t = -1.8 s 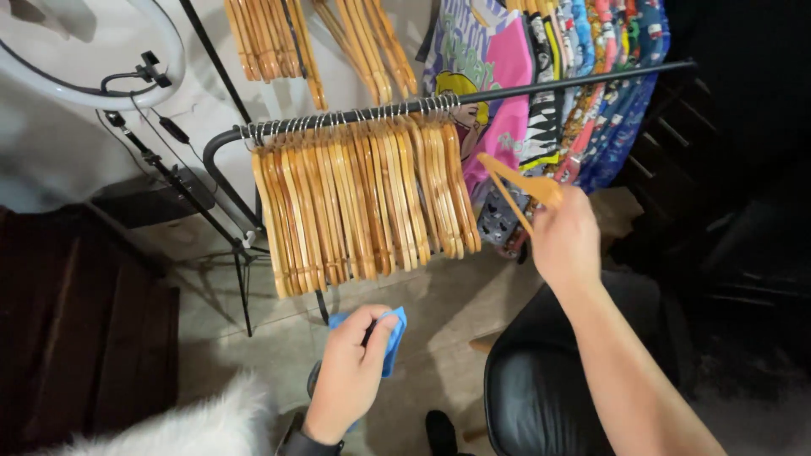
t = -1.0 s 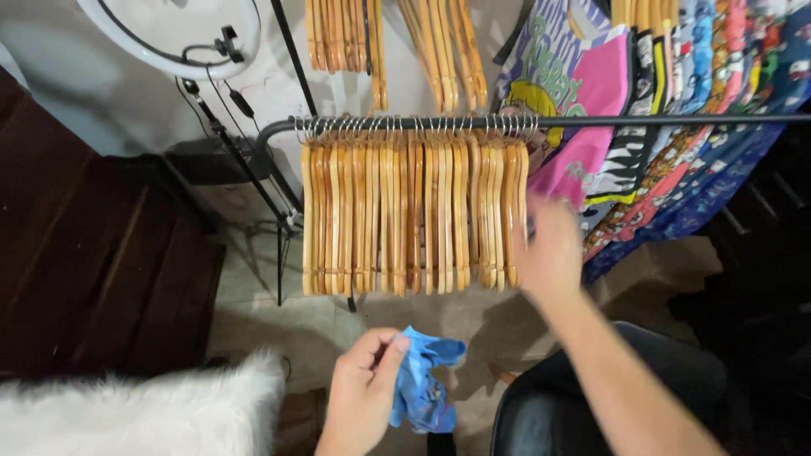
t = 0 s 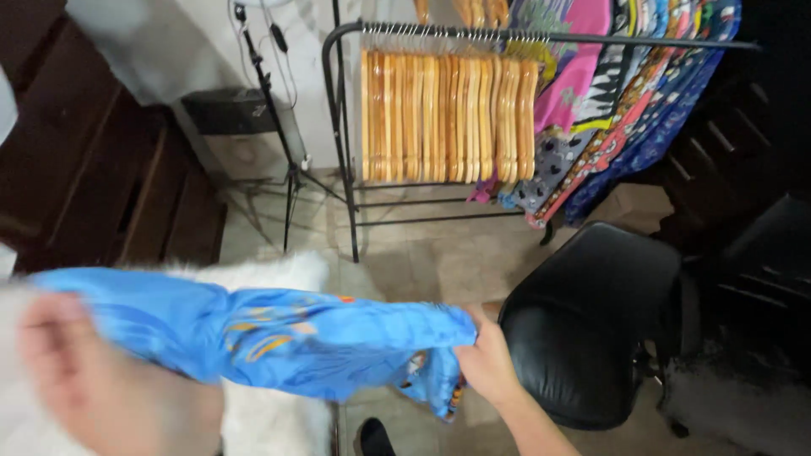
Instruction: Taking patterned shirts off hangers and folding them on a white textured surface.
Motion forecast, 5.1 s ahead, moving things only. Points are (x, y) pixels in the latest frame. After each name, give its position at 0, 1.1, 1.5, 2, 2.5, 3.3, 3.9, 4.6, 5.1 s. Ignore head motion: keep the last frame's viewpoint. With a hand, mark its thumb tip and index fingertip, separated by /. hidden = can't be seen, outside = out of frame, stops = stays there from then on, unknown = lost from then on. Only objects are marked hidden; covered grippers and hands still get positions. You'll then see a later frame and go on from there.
blue Garfield print shirt: (272, 339) outside outside outside (55, 440) (38, 450) outside (102, 406) (98, 417)
left hand: (99, 297)/(104, 290) outside outside outside outside outside outside outside outside
right hand: (445, 335)/(442, 320) outside/(172, 437) outside/(148, 435) outside (172, 435)/(189, 404) (183, 448)/(188, 425) (317, 313)/(315, 305) outside outside

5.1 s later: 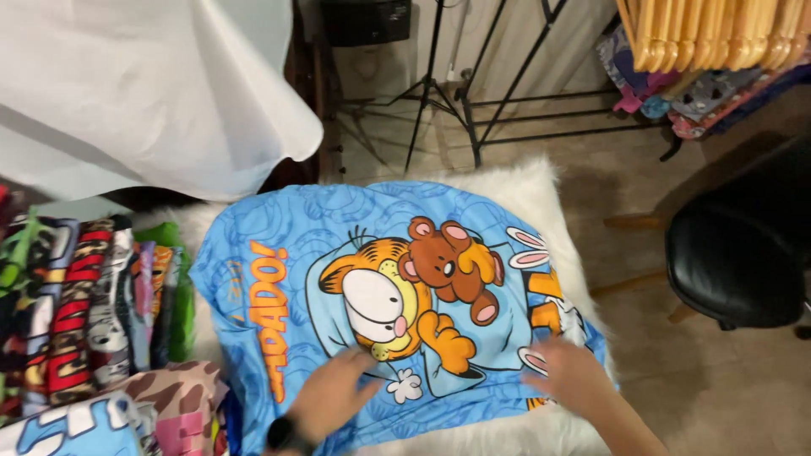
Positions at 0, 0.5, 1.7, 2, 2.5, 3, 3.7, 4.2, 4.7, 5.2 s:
blue Garfield print shirt: (399, 310) (401, 312) (413, 306) (414, 310) (408, 301) (404, 319) (412, 327) (420, 338) (401, 306) (405, 306)
left hand: (378, 392)/(373, 363) (441, 346)/(432, 303) (459, 337)/(440, 294) (527, 254)/(515, 204) (578, 184)/(579, 168) (411, 370)/(392, 338) unknown
right hand: (532, 379)/(531, 345) (510, 285)/(514, 272) (581, 182)/(592, 175) (539, 240)/(541, 224) (571, 370)/(566, 357) (578, 395)/(570, 384) (625, 386)/(618, 390) (644, 384)/(631, 376) (597, 325)/(605, 310) (524, 249)/(524, 227)

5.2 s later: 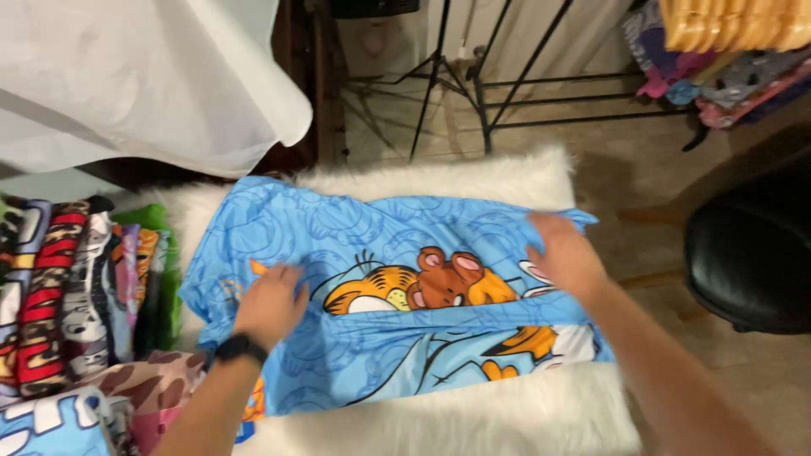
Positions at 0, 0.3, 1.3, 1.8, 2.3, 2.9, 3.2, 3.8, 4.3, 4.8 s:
blue Garfield print shirt: (399, 304) (403, 307) (382, 322) (396, 332) (448, 302) (400, 316) (386, 309) (402, 306) (474, 296) (462, 298)
left hand: (304, 287)/(299, 272) (296, 224)/(306, 178) (300, 347)/(283, 332) (459, 304)/(442, 275) (470, 318)/(452, 276) (374, 364)/(363, 342) (294, 370)/(255, 366) (341, 387)/(329, 375) (537, 407)/(536, 386) (431, 288)/(419, 288)
right hand: (530, 246)/(531, 222) (538, 241)/(532, 215) (565, 296)/(573, 270) (604, 317)/(597, 301) (670, 243)/(664, 243) (458, 295)/(467, 255) (406, 314)/(416, 280) (283, 306)/(286, 293) (533, 254)/(531, 246) (493, 300)/(514, 281)

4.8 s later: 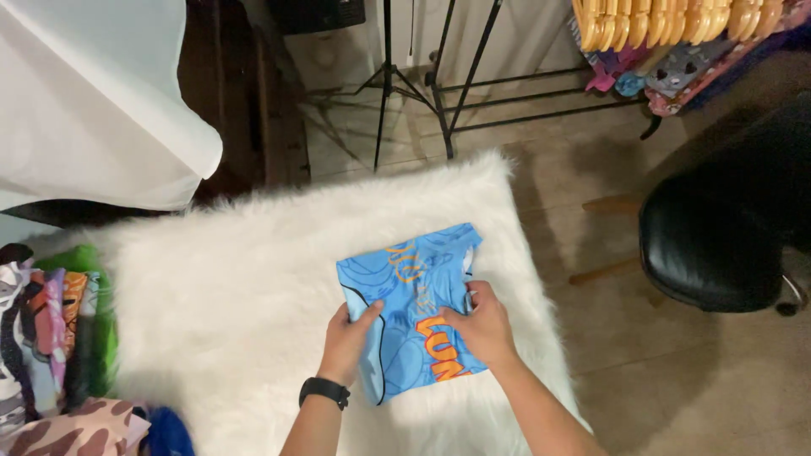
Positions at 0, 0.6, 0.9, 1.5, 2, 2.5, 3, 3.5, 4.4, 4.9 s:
blue Garfield print shirt: (412, 310) (387, 338) (394, 335) (383, 344) (387, 337) (388, 331) (383, 366) (383, 336) (399, 340) (391, 330)
left hand: (378, 303)/(371, 303) (384, 439)/(371, 448) (312, 323)/(306, 316) (320, 327)/(321, 316) (309, 298)/(310, 287) (341, 314)/(338, 319) (334, 366)/(356, 354) (360, 387)/(298, 291) (334, 334)/(339, 323) (358, 362)/(345, 323)
right hand: (443, 310)/(465, 288) (400, 281)/(396, 254) (424, 279)/(434, 257) (383, 321)/(362, 293) (435, 295)/(424, 275) (417, 308)/(422, 303) (437, 354)/(422, 327) (423, 358)/(421, 275) (464, 295)/(454, 294) (433, 331)/(434, 309)

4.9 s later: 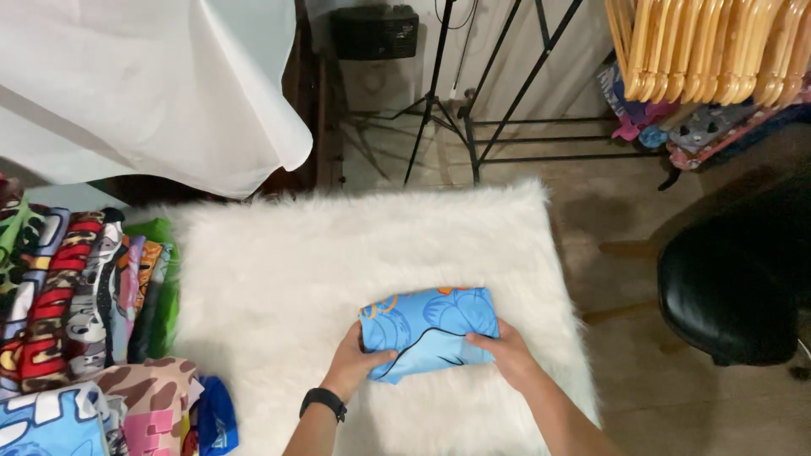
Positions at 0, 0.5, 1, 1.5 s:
blue Garfield print shirt: (428, 333) (435, 334) (363, 415) outside
left hand: (398, 358)/(384, 322) (398, 349)/(385, 332) outside/(288, 421) outside
right hand: (468, 338)/(468, 319) (474, 337)/(471, 319) (420, 383)/(409, 363) (12, 438)/(31, 396)

